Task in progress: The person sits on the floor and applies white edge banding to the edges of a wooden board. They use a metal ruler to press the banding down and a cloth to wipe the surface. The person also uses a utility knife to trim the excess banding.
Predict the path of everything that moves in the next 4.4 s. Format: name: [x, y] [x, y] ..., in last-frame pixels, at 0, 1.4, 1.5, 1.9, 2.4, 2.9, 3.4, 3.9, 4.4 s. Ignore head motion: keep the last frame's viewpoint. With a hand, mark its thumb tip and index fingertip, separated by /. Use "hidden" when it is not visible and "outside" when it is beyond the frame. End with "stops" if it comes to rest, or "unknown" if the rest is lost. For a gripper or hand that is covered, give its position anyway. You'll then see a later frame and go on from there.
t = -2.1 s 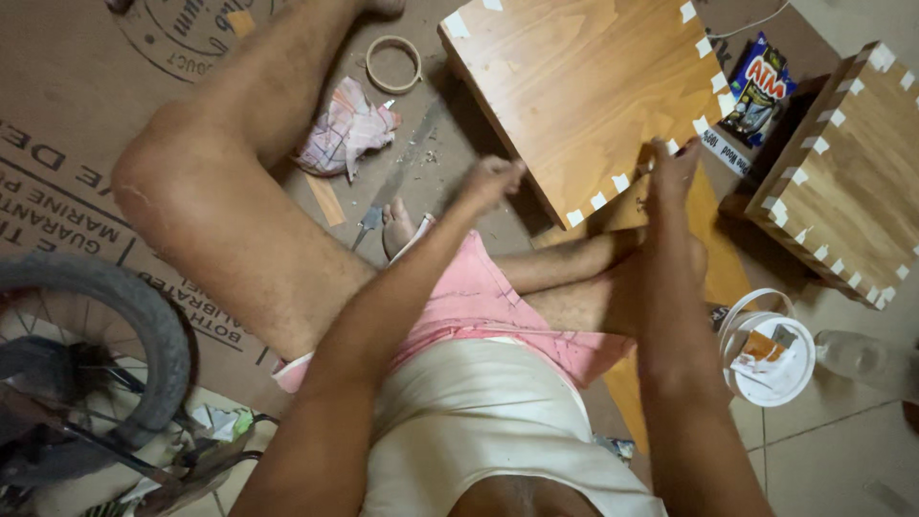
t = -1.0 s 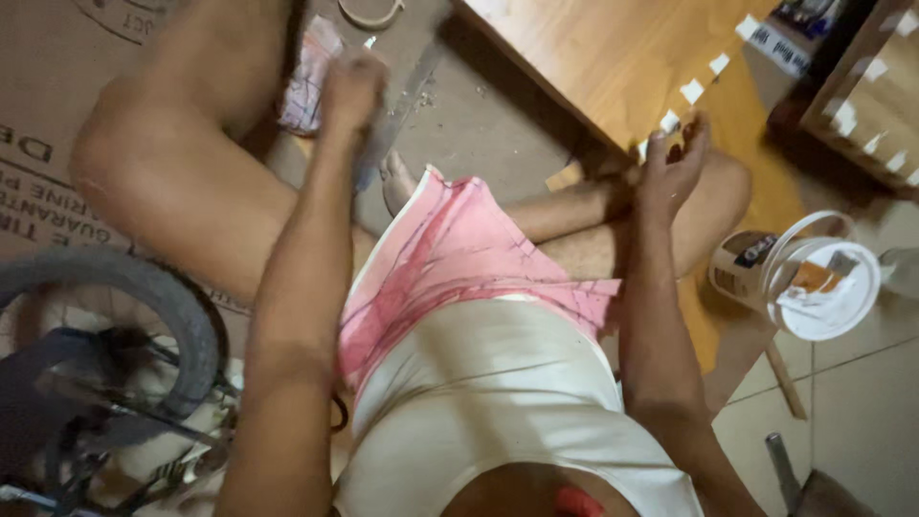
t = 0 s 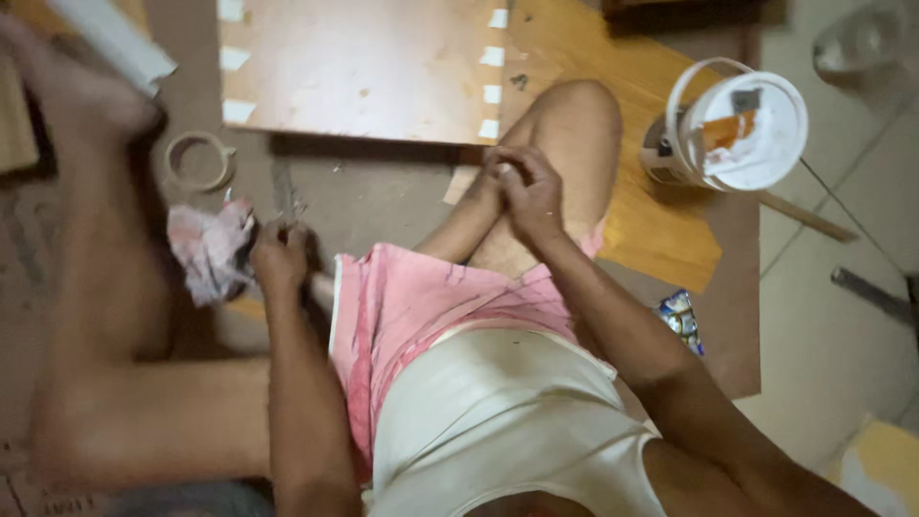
roll of masking tape: [198, 161] [198, 161] [198, 161] [198, 161] [198, 161] [198, 161] [222, 94] [335, 190] [317, 199]
left hand: [296, 230]/[288, 227] [332, 225]/[326, 218] [329, 240]/[325, 235] [367, 259]/[358, 247] [364, 350]/[354, 321] [252, 152]/[243, 139] [248, 112]/[242, 108] [312, 165]/[325, 168] [309, 157]/[321, 158]
right hand: [503, 170]/[497, 155] [516, 213]/[510, 203] [484, 204]/[478, 193] [438, 178]/[428, 168] [452, 197]/[441, 184] [432, 188]/[425, 174] [442, 169]/[436, 156] [342, 158]/[312, 145] [338, 173]/[334, 166]

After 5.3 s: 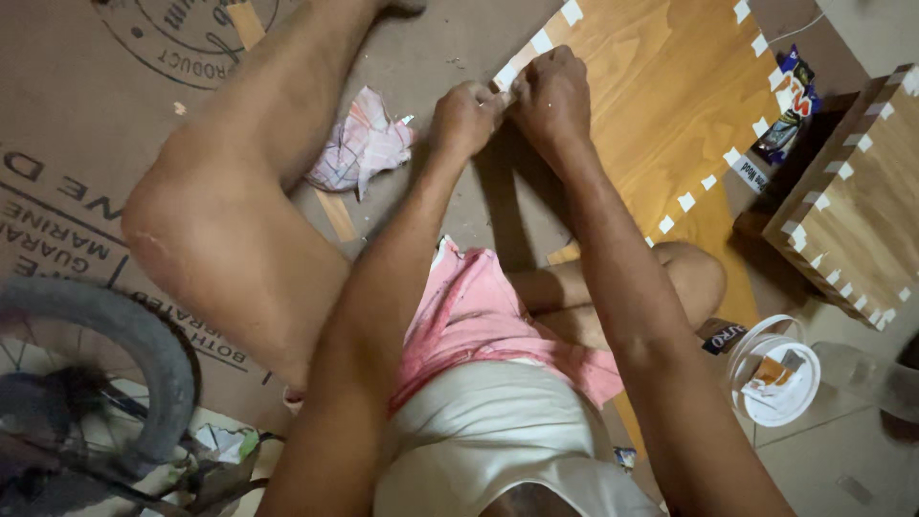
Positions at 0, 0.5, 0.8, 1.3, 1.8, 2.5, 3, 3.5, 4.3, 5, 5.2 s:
roll of masking tape: [490, 179] [485, 131] [477, 141] [485, 135] [482, 154] [523, 166] [522, 165] [517, 181] [530, 223] [541, 258] [554, 266]
left hand: [506, 95]/[492, 105] [496, 102]/[492, 112] [496, 101]/[489, 113] [493, 104]/[498, 112] [481, 116]/[488, 119] [528, 166]/[514, 127] [526, 144]/[526, 150] [525, 141]/[525, 146] [505, 167]/[516, 162] [546, 238]/[554, 207] [561, 253]/[565, 222]
right hand: [518, 81]/[527, 81] [510, 88]/[535, 69] [508, 83]/[521, 66] [503, 96]/[515, 68] [517, 84]/[522, 61] [540, 149]/[548, 146] [544, 127]/[584, 112] [543, 128]/[564, 107] [532, 132]/[548, 123] [550, 229]/[548, 221] [570, 241]/[570, 231]

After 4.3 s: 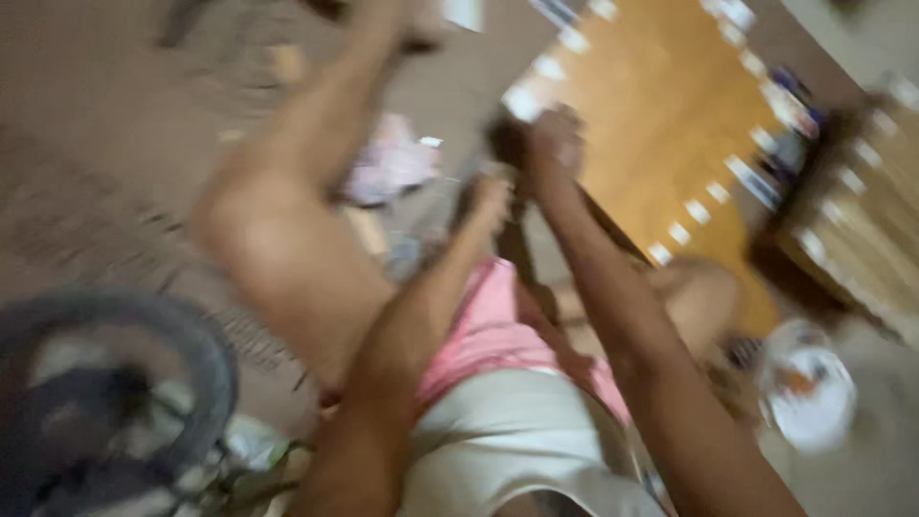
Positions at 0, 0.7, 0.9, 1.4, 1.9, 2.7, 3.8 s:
roll of masking tape: [529, 207] [545, 229] [556, 239] [545, 187] [543, 195] [539, 204] [576, 233]
left hand: [503, 171]/[512, 167] [546, 231]/[550, 202] [561, 244]/[562, 215] [554, 181]/[546, 185] [547, 182]/[544, 190] [540, 184]/[546, 188] [579, 232]/[585, 202]
right hand: [522, 132]/[536, 122] [548, 222]/[546, 216] [569, 232]/[567, 224] [570, 171]/[579, 171] [565, 166]/[592, 145] [564, 174]/[570, 153] [586, 218]/[591, 215]

